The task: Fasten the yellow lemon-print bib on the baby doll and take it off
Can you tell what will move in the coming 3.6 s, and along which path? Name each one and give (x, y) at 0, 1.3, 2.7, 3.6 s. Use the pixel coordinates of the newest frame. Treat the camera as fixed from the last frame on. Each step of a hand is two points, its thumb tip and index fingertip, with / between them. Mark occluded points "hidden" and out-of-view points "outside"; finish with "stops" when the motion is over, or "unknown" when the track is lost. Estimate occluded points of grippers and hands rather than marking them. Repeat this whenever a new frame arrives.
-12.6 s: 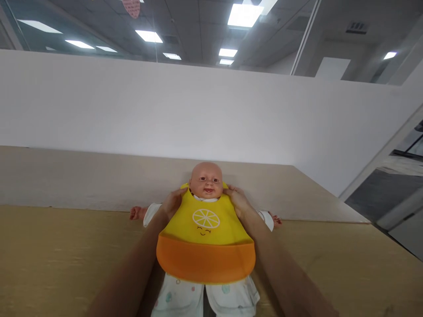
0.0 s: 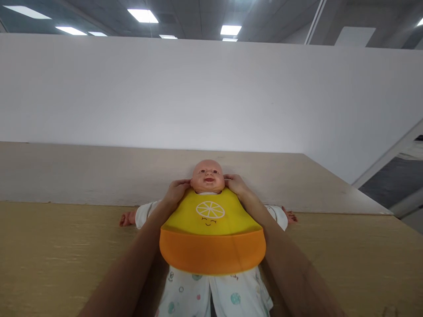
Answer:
yellow lemon-print bib: (211, 225) (209, 221) (210, 213) (210, 213)
baby doll in white pajamas: (211, 248) (210, 259) stops
left hand: (194, 188)/(197, 184) (192, 192)/(194, 192) (151, 215)/(155, 211) outside/(182, 282)
right hand: (221, 184)/(216, 180) (232, 198)/(230, 191) (268, 217)/(263, 215) outside/(254, 275)

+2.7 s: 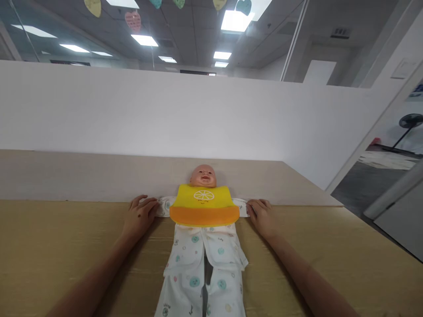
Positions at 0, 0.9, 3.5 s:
left hand: (157, 207)/(159, 206) (175, 280)/(184, 248) (173, 260)/(180, 255)
right hand: (249, 207)/(246, 208) (240, 277)/(235, 242) (237, 271)/(232, 253)

